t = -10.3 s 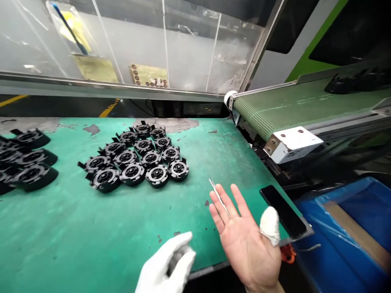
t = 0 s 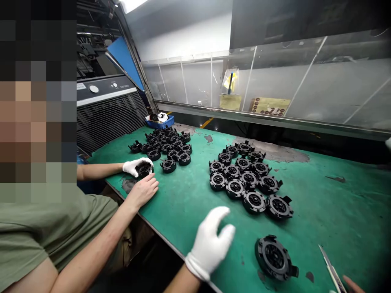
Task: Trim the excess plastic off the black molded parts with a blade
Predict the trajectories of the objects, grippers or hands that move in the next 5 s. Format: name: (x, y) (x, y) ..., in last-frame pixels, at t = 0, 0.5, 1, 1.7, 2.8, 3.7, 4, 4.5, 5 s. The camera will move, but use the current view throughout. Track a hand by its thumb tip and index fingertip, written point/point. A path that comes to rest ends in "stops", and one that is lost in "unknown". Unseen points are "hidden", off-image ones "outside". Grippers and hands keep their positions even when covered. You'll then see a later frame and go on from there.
small trimming knife: (341, 279) (347, 292) (317, 277) (333, 287) (311, 265) (322, 281) outside outside outside
black round molded part: (274, 258) (278, 257) (268, 262) (261, 266) (261, 271) (235, 259) (230, 268) (246, 266) (246, 267)
left hand: (232, 232)/(227, 209) (283, 276)/(278, 226) (279, 288)/(269, 235) (258, 278)/(273, 247) outside/(266, 242) (234, 248)/(235, 221) outside/(233, 237) (257, 282)/(249, 240) (256, 281)/(249, 241)

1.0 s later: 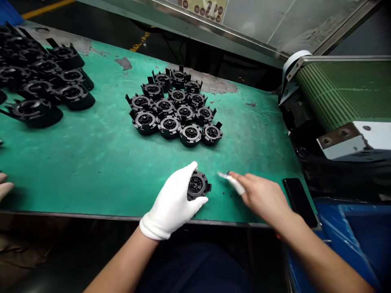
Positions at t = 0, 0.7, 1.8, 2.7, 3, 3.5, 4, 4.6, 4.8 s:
small trimming knife: (227, 177) (235, 178) (225, 171) (230, 177) (196, 211) (201, 204) (201, 206) (200, 195) (200, 197)
black round molded part: (195, 186) (190, 191) (190, 194) (164, 200) (160, 210) (176, 199) (176, 200) (181, 202) (183, 201)
left hand: (203, 198)/(196, 164) (187, 202)/(198, 173) (199, 208)/(193, 171) (159, 192)/(160, 165) (172, 232)/(159, 182) (186, 205)/(176, 177) (185, 205)/(176, 178) (190, 212)/(178, 178) (197, 214)/(182, 178)
right hand: (243, 186)/(232, 175) (250, 190)/(238, 178) (242, 181)/(231, 171) (242, 186)/(230, 178) (218, 217)/(200, 206) (221, 214)/(204, 199) (229, 210)/(210, 196) (217, 203)/(204, 197) (211, 201)/(202, 196)

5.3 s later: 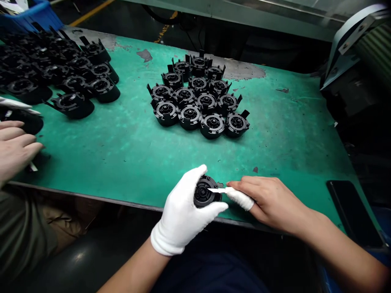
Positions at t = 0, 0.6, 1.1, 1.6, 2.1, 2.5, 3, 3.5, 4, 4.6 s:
small trimming knife: (222, 190) (222, 190) (221, 190) (221, 191) (225, 195) (219, 197) (219, 198) (224, 192) (219, 198) (223, 196)
left hand: (221, 202)/(205, 170) (222, 203)/(205, 170) (223, 203)/(205, 170) (222, 201)/(205, 171) (222, 234)/(216, 170) (228, 212)/(208, 171) (223, 208)/(206, 172) (226, 211)/(206, 174) stops
right hand: (237, 197)/(225, 189) (237, 197)/(225, 191) (241, 197)/(227, 188) (243, 203)/(228, 188) (244, 203)/(229, 197) (244, 205)/(226, 195) (244, 205)/(229, 200) (246, 207)/(230, 201) (241, 212)/(226, 211) (254, 207)/(235, 204)

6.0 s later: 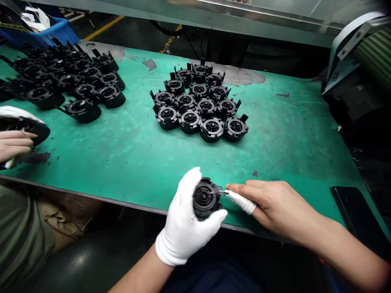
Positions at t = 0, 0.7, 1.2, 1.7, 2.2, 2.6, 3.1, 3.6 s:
small trimming knife: (224, 192) (223, 198) (222, 200) (225, 180) (233, 199) (237, 209) (227, 210) (229, 183)
black round molded part: (205, 198) (205, 198) (206, 199) (211, 204) (214, 201) (214, 203) (214, 202) (212, 198)
left hand: (218, 209)/(201, 178) (218, 209)/(203, 179) (218, 209)/(205, 178) (220, 225)/(197, 193) (228, 216)/(210, 178) (234, 222)/(212, 182) (234, 221)/(207, 183) (226, 238)/(197, 198)
right hand: (242, 199)/(226, 190) (251, 204)/(229, 200) (250, 210)/(226, 198) (231, 194)/(220, 183) (259, 218)/(236, 197) (262, 230)/(239, 210) (245, 233)/(225, 215) (243, 195)/(228, 181)

